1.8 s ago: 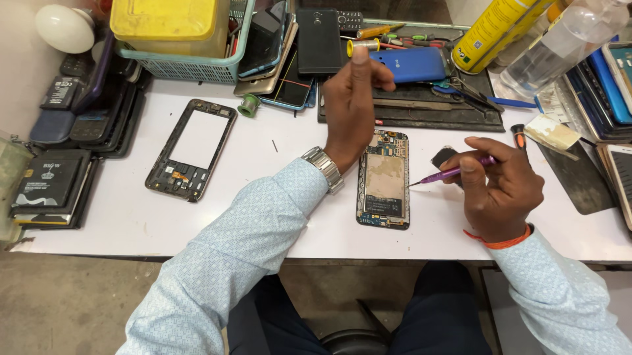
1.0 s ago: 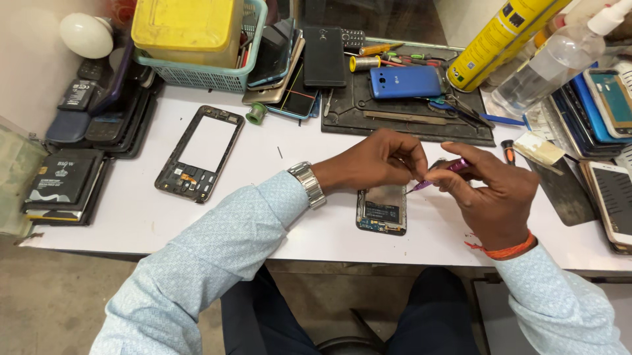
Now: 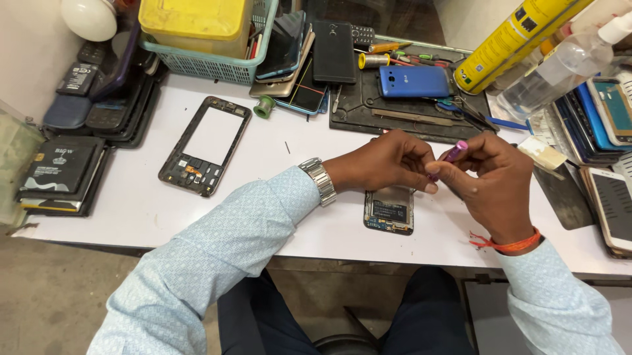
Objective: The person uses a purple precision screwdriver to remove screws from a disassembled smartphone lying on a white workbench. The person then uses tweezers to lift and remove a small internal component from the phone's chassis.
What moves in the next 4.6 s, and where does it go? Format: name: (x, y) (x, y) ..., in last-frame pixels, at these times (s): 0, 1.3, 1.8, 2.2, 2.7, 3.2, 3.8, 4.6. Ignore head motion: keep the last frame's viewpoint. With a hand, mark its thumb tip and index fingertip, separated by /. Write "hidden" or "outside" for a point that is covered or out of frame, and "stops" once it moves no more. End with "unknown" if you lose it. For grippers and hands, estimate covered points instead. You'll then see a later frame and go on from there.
purple precision screwdriver: (446, 161) (444, 175) (440, 175) (444, 172) (442, 172) (440, 173) (442, 169) (455, 174)
right hand: (432, 164)/(448, 151) (451, 167)/(452, 157) (445, 166)/(447, 158) (449, 168)/(445, 156) (449, 164)/(444, 154) (450, 163)/(445, 152) (439, 164)/(445, 156) (438, 168)/(447, 165)

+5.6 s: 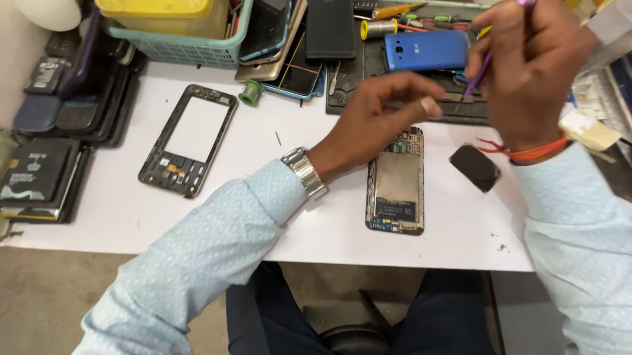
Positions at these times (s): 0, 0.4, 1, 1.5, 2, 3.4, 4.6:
purple precision screwdriver: (488, 59) (459, 103) (463, 96) (454, 101) (454, 90) (436, 75) (414, 86)
left hand: (425, 104)/(439, 98) (390, 69)/(383, 119) (427, 38)/(394, 73) (423, 80)/(382, 105) (430, 85)/(384, 114) (331, 2)/(358, 67) (336, 2)/(365, 67)
right hand: (508, 2)/(480, 38) (473, 67)/(448, 85) (486, 58)/(454, 75) (475, 64)/(448, 84) (480, 56)/(452, 76) (450, 62)/(442, 69) (421, 82)/(426, 65)

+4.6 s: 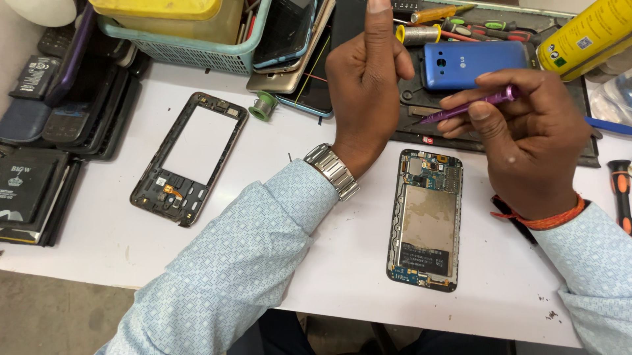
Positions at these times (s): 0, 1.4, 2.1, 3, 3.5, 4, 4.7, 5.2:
purple precision screwdriver: (464, 107) (462, 110) (480, 107) (477, 118) (450, 144) (443, 144) stops
left hand: (378, 2)/(404, 79) (379, 4)/(405, 79) (381, 7)/(407, 80) (384, 6)/(409, 79) (383, 7)/(411, 79) (388, 7)/(413, 77) stops
right hand: (476, 103)/(483, 82) (477, 101)/(487, 80) (498, 88)/(510, 76) (501, 86)/(495, 84) (474, 104)/(461, 106) (461, 107)/(449, 106) (453, 107)/(449, 107) (450, 110)/(444, 111)

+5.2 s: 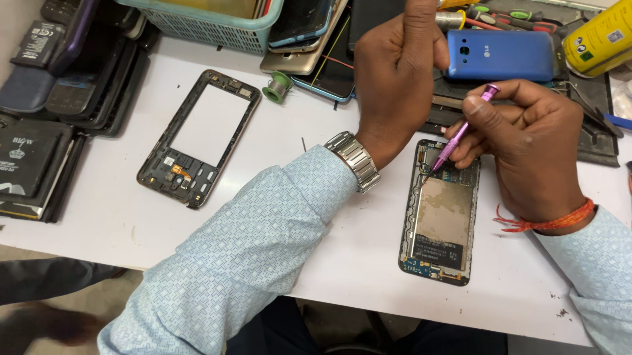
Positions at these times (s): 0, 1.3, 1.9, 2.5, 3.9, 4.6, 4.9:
purple precision screwdriver: (457, 137) (465, 131) (465, 137) (471, 136) (473, 146) (471, 160) (463, 169)
right hand: (472, 101)/(465, 102) (481, 94)/(478, 101) (480, 103)/(480, 104) (482, 105)/(487, 96) (486, 115)/(494, 101) (482, 155)/(478, 96) (462, 172)/(461, 123)

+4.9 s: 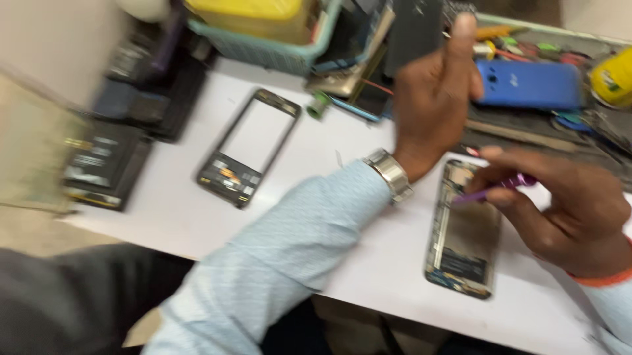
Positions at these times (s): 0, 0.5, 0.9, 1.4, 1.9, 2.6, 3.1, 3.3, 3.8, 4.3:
purple precision screwdriver: (492, 190) (454, 174) (473, 171) (495, 176) (505, 172) (506, 169) stops
left hand: (464, 30)/(474, 95) (480, 65)/(474, 120) (508, 85)/(491, 121) (463, 192)/(467, 185) (475, 214)/(475, 196) (447, 183)/(474, 183) stops
right hand: (490, 193)/(491, 147) (450, 176)/(448, 151) (465, 178)/(475, 149) (466, 171)/(502, 176) (467, 167)/(493, 169) (524, 152)/(510, 145) (536, 145)/(519, 143) (534, 144)/(520, 142) (533, 146)/(519, 144) (531, 149)/(518, 148)

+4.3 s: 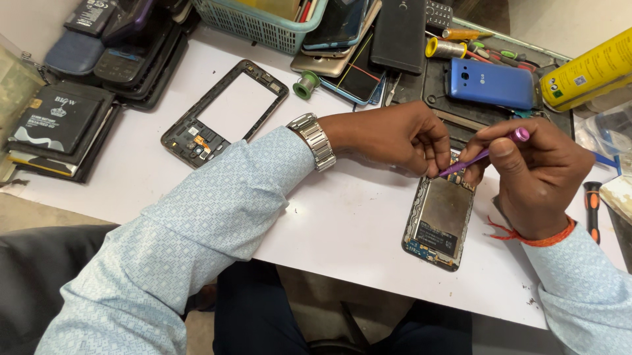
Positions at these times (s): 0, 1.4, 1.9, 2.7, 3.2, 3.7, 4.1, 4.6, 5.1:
right hand: (496, 139)/(483, 140) (497, 153)/(484, 153) (500, 153)/(488, 154) (497, 155)/(485, 154) (496, 156)/(484, 153) (498, 155)/(487, 151) (497, 156)/(487, 150) (502, 153)/(491, 148) (498, 153)/(486, 147)

